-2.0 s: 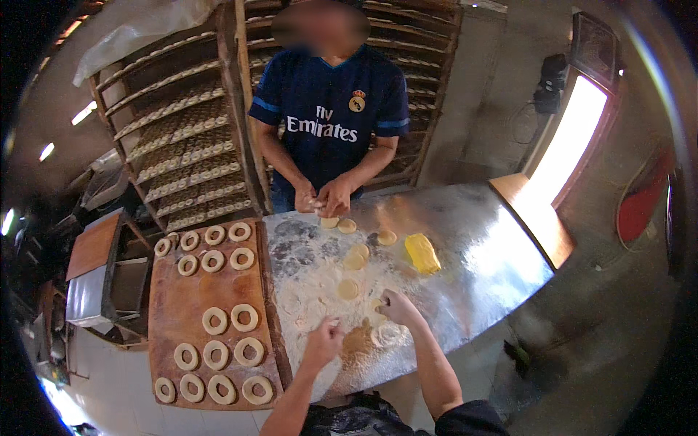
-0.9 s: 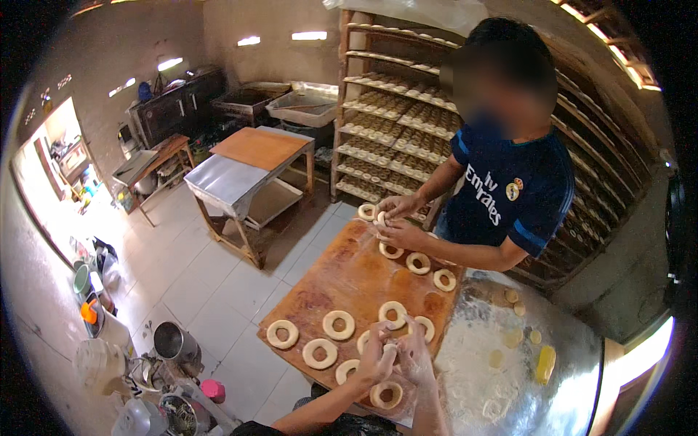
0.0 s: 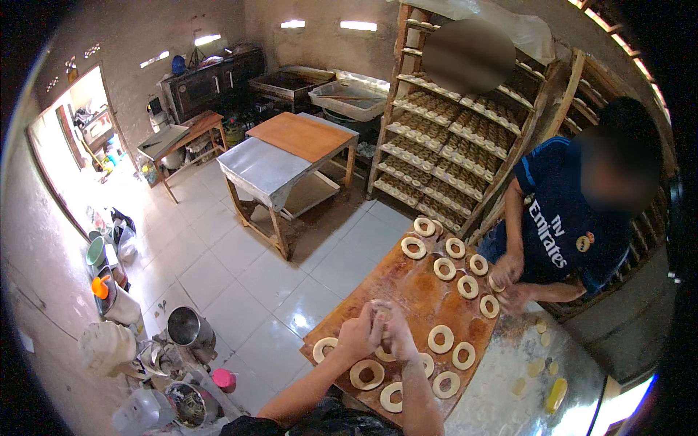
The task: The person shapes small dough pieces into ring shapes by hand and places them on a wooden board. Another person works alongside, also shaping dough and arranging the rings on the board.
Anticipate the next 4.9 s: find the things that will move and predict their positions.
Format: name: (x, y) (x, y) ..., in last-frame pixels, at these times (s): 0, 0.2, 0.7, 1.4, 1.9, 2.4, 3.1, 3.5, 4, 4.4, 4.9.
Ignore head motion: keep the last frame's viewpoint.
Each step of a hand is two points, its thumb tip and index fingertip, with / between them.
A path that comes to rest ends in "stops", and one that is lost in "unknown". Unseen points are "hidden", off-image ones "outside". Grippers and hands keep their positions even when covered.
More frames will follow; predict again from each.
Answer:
pale dough ring: (381, 313) (371, 306) (351, 324) stops
pale dough ring: (519, 386) (519, 386) (519, 386) (507, 390) (521, 397) (501, 391) (436, 338) (440, 331) (404, 318) (409, 318) (413, 316)
left hand: (379, 314)/(375, 311) (371, 309)/(366, 305) (344, 323)/(330, 303) (494, 390)/(491, 381) (513, 402)/(517, 391) (495, 388)/(493, 372) (436, 338)/(432, 333) (429, 320)/(424, 317) (405, 295)/(400, 275) (402, 308)/(407, 286) (419, 318)/(425, 300)
right hand: (386, 315)/(379, 306) (383, 304)/(374, 298) (351, 325)/(363, 296) (502, 387)/(510, 381) (518, 393)/(538, 378) (520, 386)/(509, 371) (453, 338)/(442, 329) (446, 321)/(434, 312) (423, 304)/(451, 286) (412, 321)/(438, 295) (510, 369)/(510, 368)

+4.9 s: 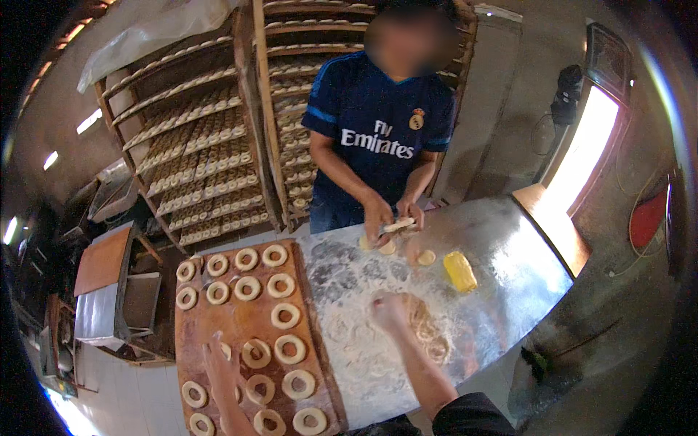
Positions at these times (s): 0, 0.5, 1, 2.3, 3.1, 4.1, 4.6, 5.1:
pale dough ring: (426, 258) (420, 266) (403, 320) (210, 378) (201, 362) (194, 362) stops
left hand: (229, 351)/(217, 335) (363, 335)/(361, 328) (402, 328)/(390, 324) (227, 374)/(226, 372) (195, 352)/(195, 346) (196, 363)/(182, 348) (382, 339)/(376, 336) (391, 333)/(388, 320)
right hand: (373, 306)/(373, 303) (414, 266)/(413, 260) (397, 322)/(401, 298) (226, 387)/(217, 365) (211, 343)/(200, 340) (275, 346)/(278, 328) (392, 325)/(395, 310) (392, 321)/(397, 293)

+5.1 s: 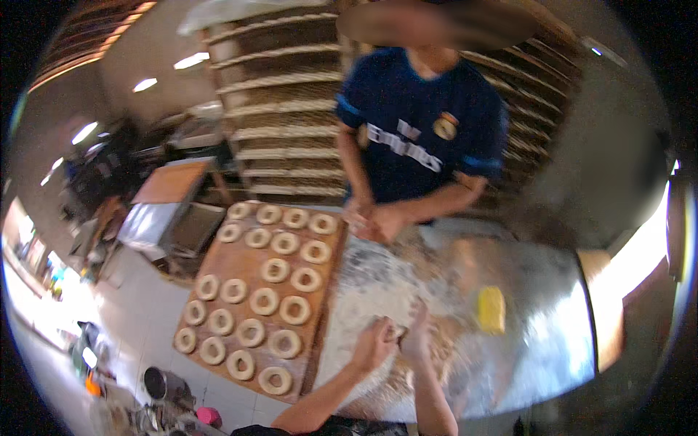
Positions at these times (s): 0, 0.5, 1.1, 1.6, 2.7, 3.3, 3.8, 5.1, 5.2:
pale dough ring: (397, 332) (327, 320) (247, 296) (215, 244) (211, 257) (211, 257) (211, 257) hidden hidden
flat dough disc: hidden hidden hidden hidden hidden hidden (275, 373) (298, 381) (338, 369)
flat dough disc: hidden hidden hidden hidden hidden hidden (239, 361) (237, 352) (273, 355)
left hand: (394, 337)/(397, 324) (363, 319)/(358, 308) (256, 299)/(257, 296) (220, 250)/(224, 249) (174, 369)/(180, 370) (190, 400)/(194, 402) (174, 353)/(184, 343) (245, 360)/(243, 347) (284, 366)/(287, 354)
right hand: (401, 327)/(419, 301) (345, 303)/(344, 290) (267, 307)/(268, 297) (220, 243)/(228, 241) (452, 373)/(452, 372) (461, 397)/(457, 392) (344, 347)/(309, 340) (307, 386)/(317, 377) (347, 371)/(353, 363)

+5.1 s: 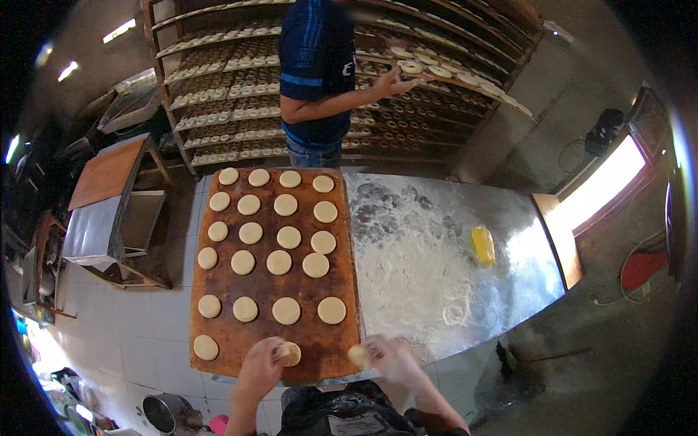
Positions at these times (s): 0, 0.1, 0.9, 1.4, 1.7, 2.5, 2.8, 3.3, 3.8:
flat dough disc: (359, 355) (392, 328) (435, 299) hidden hidden hidden hidden hidden hidden
flat dough disc: (289, 353) (335, 340) (402, 303) hidden hidden hidden hidden hidden hidden
flat dough disc: (280, 361) (280, 361) (298, 351) (370, 327) (428, 279) hidden hidden hidden hidden
flat dough disc: (332, 311) (332, 311) (332, 311) (365, 306) (427, 279) hidden hidden hidden hidden
flat dough disc: (286, 311) (286, 311) (286, 311) (286, 311) (286, 311) (283, 315) (363, 285) (429, 263) (429, 263)
flat dough disc: (245, 308) (245, 308) (245, 308) (245, 308) (245, 308) (251, 308) (262, 301) (381, 286) (380, 286)
left hand: (292, 358)/(283, 344) (342, 347)/(339, 332) (292, 350)/(273, 347) (345, 337)/(338, 326) (407, 285)/(405, 273) (250, 311)/(246, 307) (264, 304)/(263, 297) (375, 286)/(375, 279) (271, 266)/(264, 263)
right hand: (364, 358)/(367, 345) (395, 327)/(395, 318) (347, 308)/(347, 293) (363, 306)/(362, 294) (429, 273)/(430, 262) (284, 320)/(285, 311) (360, 286)/(363, 275) (439, 258)/(442, 244) (316, 259)/(327, 252)

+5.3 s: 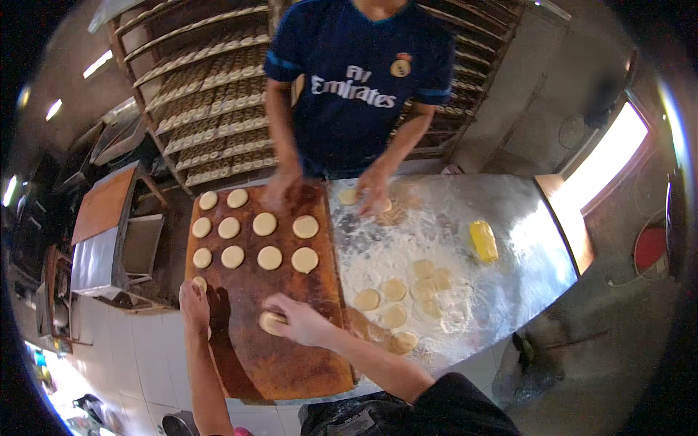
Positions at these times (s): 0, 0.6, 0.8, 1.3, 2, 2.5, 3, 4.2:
flat dough disc: (270, 320) (460, 307) hidden hidden hidden hidden hidden hidden
flat dough disc: (199, 286) (422, 314) hidden hidden hidden hidden hidden hidden
flat dough disc: (200, 331) (200, 331) (200, 331) (202, 332) (460, 280) hidden hidden hidden
flat dough disc: (201, 370) (201, 370) (201, 370) (205, 367) (388, 268) hidden hidden hidden
flat dough disc: (269, 257) (269, 257) (269, 257) (269, 257) (269, 257) (266, 252) (287, 256) hidden
left hand: (201, 289)/(198, 289) (421, 324)/(423, 308) (402, 324)/(403, 303) (214, 369)/(201, 366) (387, 272)/(382, 265) (284, 250)/(271, 244) (296, 258)/(292, 253) (213, 259)/(205, 256)
right hand: (263, 322)/(263, 309) (462, 305)/(463, 290) (431, 308)/(430, 296) (204, 344)/(203, 329) (450, 286)/(456, 274) (423, 268)/(418, 257) (311, 268)/(316, 256) (232, 258)/(237, 249)

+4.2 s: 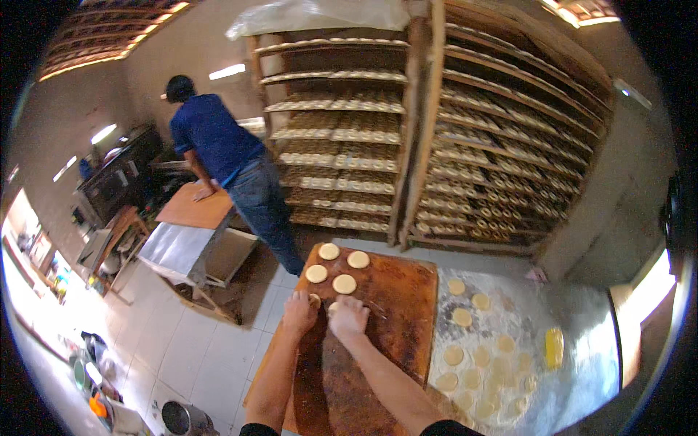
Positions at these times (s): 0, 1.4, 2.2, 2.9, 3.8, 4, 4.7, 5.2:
flat dough disc: (313, 300) (472, 422) hidden hidden hidden hidden hidden hidden
flat dough disc: (336, 311) (523, 349) hidden hidden hidden hidden hidden hidden
flat dough disc: (316, 274) (316, 274) (316, 274) (319, 273) (468, 331) (454, 353) hidden hidden
flat dough disc: (345, 283) (345, 283) (345, 283) (342, 282) (509, 346) (513, 400) hidden hidden
left hand: (315, 306)/(307, 300) (466, 412)/(466, 402) (475, 421)/(480, 410) (317, 279)/(311, 274) (471, 334)/(474, 329) (457, 363)/(461, 356) outside outside
right hand: (335, 312)/(342, 306) (509, 356)/(508, 349) (490, 383)/(497, 374) (343, 285)/(350, 284) (508, 349)/(512, 340) (505, 399)/(508, 388) (527, 389)/(523, 398) (323, 420)/(325, 416)

